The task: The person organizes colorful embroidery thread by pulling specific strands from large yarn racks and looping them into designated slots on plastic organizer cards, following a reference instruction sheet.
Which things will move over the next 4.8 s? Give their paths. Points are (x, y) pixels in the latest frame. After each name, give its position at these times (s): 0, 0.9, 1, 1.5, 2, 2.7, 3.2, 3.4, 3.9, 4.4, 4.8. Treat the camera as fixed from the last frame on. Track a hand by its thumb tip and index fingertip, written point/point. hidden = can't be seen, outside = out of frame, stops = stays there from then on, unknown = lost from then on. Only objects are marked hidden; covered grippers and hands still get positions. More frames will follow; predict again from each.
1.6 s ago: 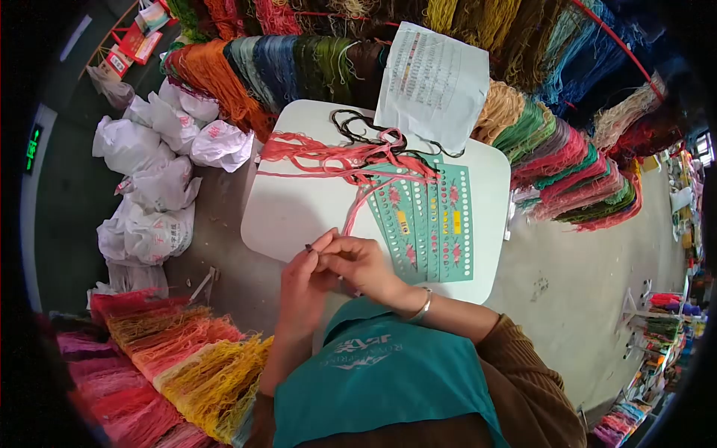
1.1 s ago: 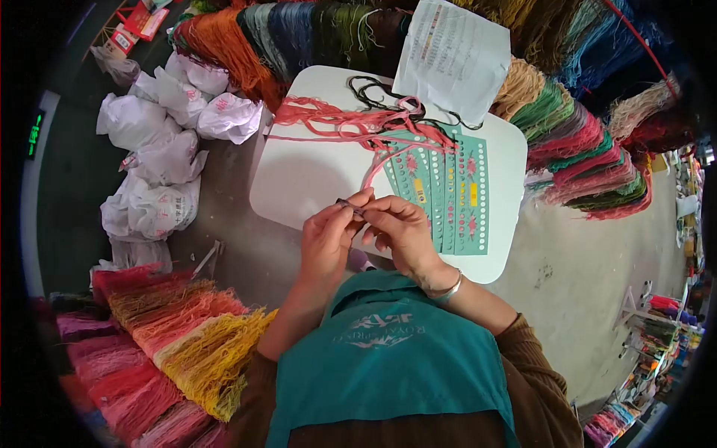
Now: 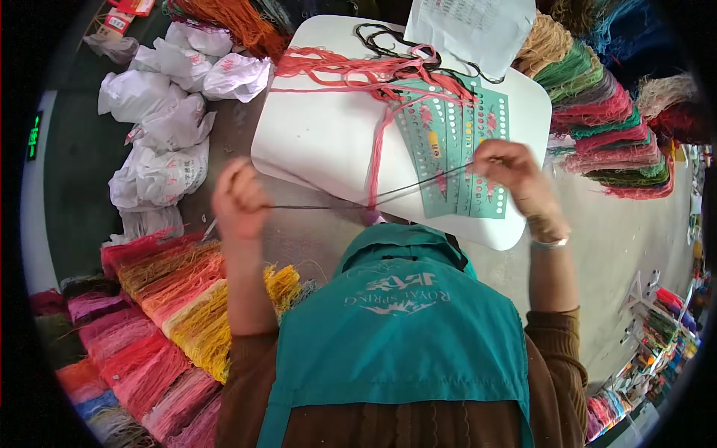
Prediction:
dark purple thread strand: (426, 180) (548, 166) (556, 165) (516, 163) (519, 163) (511, 185) (401, 119) (409, 97) (406, 108) (392, 122) (391, 121)
dark purple thread strand: (308, 206) (293, 202) (298, 193) (231, 134) (148, 170) (323, 161) (353, 140) (361, 136) (356, 151) (348, 158) (369, 187)
green thread organizer card: (416, 148) (416, 148) (416, 148) (416, 148) (416, 148) (416, 148) (416, 148) (419, 158) (418, 173) (404, 178) (405, 177)
pink thread strand: (376, 151) (376, 151) (378, 155) (290, 74) (316, 102) stops
left hand: (233, 165)/(232, 180) (341, 212)/(344, 195) (368, 223)/(371, 208) (163, 91)/(171, 66) (72, 155)/(75, 142) (368, 163)/(367, 159) (383, 127)/(389, 130) (385, 123)/(394, 123) (399, 130)/(398, 129) (389, 132)/(387, 129) (389, 128)/(390, 123)
right hand: (484, 167)/(482, 168) (566, 128)/(563, 117) (485, 129)/(479, 122) (441, 140)/(441, 139) (442, 136)/(441, 134) (385, 164)/(371, 133) (410, 124)/(407, 121) (414, 105)/(412, 103) (410, 111)/(409, 108) (401, 124)/(401, 121) (402, 125)/(402, 122)

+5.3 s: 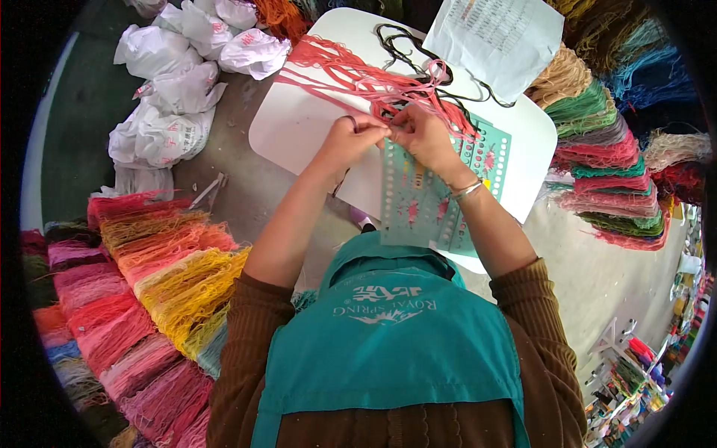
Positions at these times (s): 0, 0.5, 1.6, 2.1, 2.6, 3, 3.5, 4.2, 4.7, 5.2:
dark purple thread strand: (387, 132) (388, 119) (317, 118) stops
dark purple thread strand: hidden hidden (364, 181) (375, 182) (511, 185) (512, 193) (515, 208) (510, 203) (515, 204) (518, 206)
dark purple thread strand: (342, 181) (346, 178) (355, 115) (352, 111) (275, 190) (301, 193) (367, 199) (364, 200) (357, 187) (355, 190)
green thread organizer card: (391, 183) (390, 178) (405, 188) stops
left hand: (381, 131)/(386, 133) (384, 123)/(379, 130) (360, 117)/(404, 103) (355, 114)/(396, 106) (154, 182)/(153, 191) (160, 158)/(165, 157) (403, 135)/(405, 142) (404, 134)/(410, 131) (402, 132)/(403, 133) (410, 128)/(407, 136)
right hand: (390, 132)/(399, 124) (391, 120)/(396, 119) (376, 133)/(374, 131) (398, 127)/(393, 129) (627, 164)/(625, 175) (628, 175)/(628, 159) (423, 147)/(416, 135) (422, 134)/(425, 131) (407, 135)/(419, 129) (412, 125)/(421, 123)

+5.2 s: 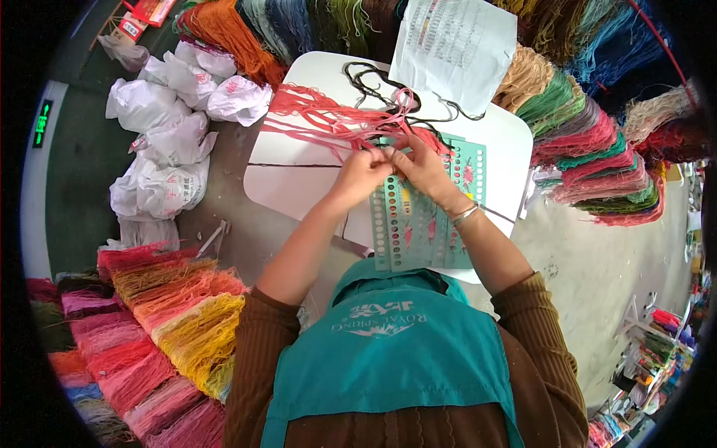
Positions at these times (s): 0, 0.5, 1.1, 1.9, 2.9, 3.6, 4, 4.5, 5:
dark purple thread strand: (495, 214) (281, 164) (307, 163) stops
dark purple thread strand: (345, 224) (222, 200) (349, 168) (466, 166) (500, 211) (493, 212) (491, 211) stops
green thread organizer card: (404, 202) (403, 202) (386, 224) stops
green thread organizer card: (432, 222) (432, 222) (432, 222) (432, 222) (414, 211) stops
left hand: (386, 160)/(385, 167) (188, 173)/(194, 172) (329, 152)/(372, 136) (403, 170)/(408, 169) (406, 177)/(401, 177) (400, 168)/(406, 164) (403, 165)/(407, 167) (384, 166)/(386, 166) (385, 165)/(387, 171)
right hand: (387, 156)/(396, 152) (390, 165)/(397, 153) (365, 178)/(364, 171) (539, 159)/(536, 154) (433, 161)/(430, 159) (419, 164)/(420, 165) (415, 165)/(419, 165) (408, 170)/(413, 166) (401, 173)/(411, 166)

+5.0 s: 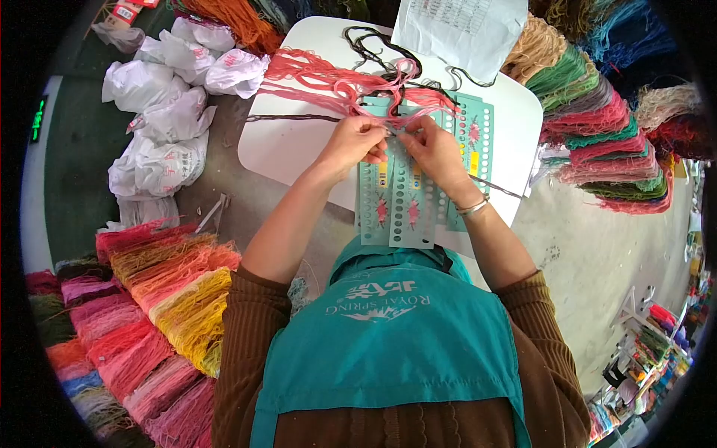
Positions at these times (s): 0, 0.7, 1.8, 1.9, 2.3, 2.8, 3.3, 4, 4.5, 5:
dark plum thread strand: hidden hidden hidden hidden hidden outside outside outside outside (239, 420)
green thread organizer card: (413, 177) (413, 179) (380, 238) stops
left hand: (386, 130)/(388, 136) (405, 132)/(404, 137) (235, 338)/(227, 334) (226, 386)/(214, 385) outside outside outside outside outside outside
right hand: (403, 139)/(414, 132) (412, 121)/(414, 122) (266, 251)/(267, 251) (244, 318)/(246, 319) outside outside outside outside outside (216, 387)/(218, 386)

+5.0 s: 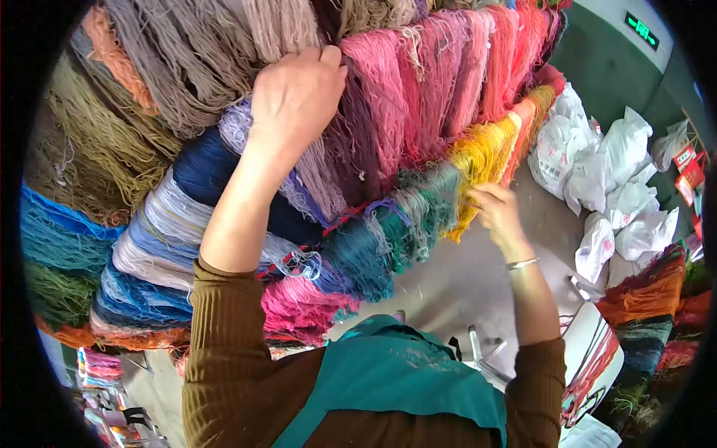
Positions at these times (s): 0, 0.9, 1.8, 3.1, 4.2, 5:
dark plum thread strand: (409, 168) (530, 269) hidden (600, 365) (576, 398) outside
left hand: (342, 70)/(327, 65) (489, 252)/(512, 226) (371, 197)/(371, 189) (622, 358)/(624, 361) (598, 153)/(602, 157) (603, 185)/(603, 185)
right hand: (482, 194)/(479, 195) (659, 293)/(658, 289) (689, 283)/(686, 280) (619, 370)/(619, 365) unknown

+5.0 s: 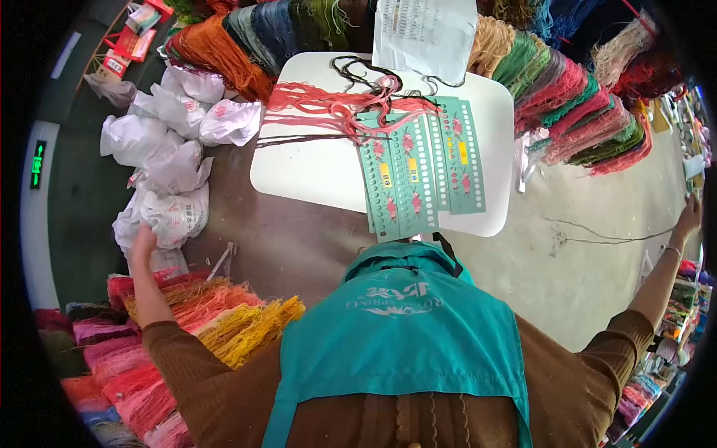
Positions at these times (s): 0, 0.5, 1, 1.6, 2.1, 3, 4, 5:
dark plum thread strand: (611, 239) (450, 143) (450, 119) (441, 120) (502, 157) (507, 157) (345, 131) (485, 110)
green thread organizer card: (450, 156) (450, 156) (450, 159) (462, 167) (448, 176) (441, 175) (442, 190) (445, 166)
left hand: (151, 229)/(152, 225) (372, 151)/(383, 149) (431, 129)/(434, 135) (443, 132)/(441, 129) (422, 142)/(420, 134) (428, 133)/(431, 141) (253, 132)/(282, 121) (313, 120)/(322, 131)
right hand: (689, 194)/(689, 190) (462, 145)/(447, 119) (454, 121)/(453, 123) (448, 118)/(445, 118) (436, 132)/(435, 131) (427, 124)/(431, 126) (404, 139)/(403, 133) (646, 125)/(642, 119)

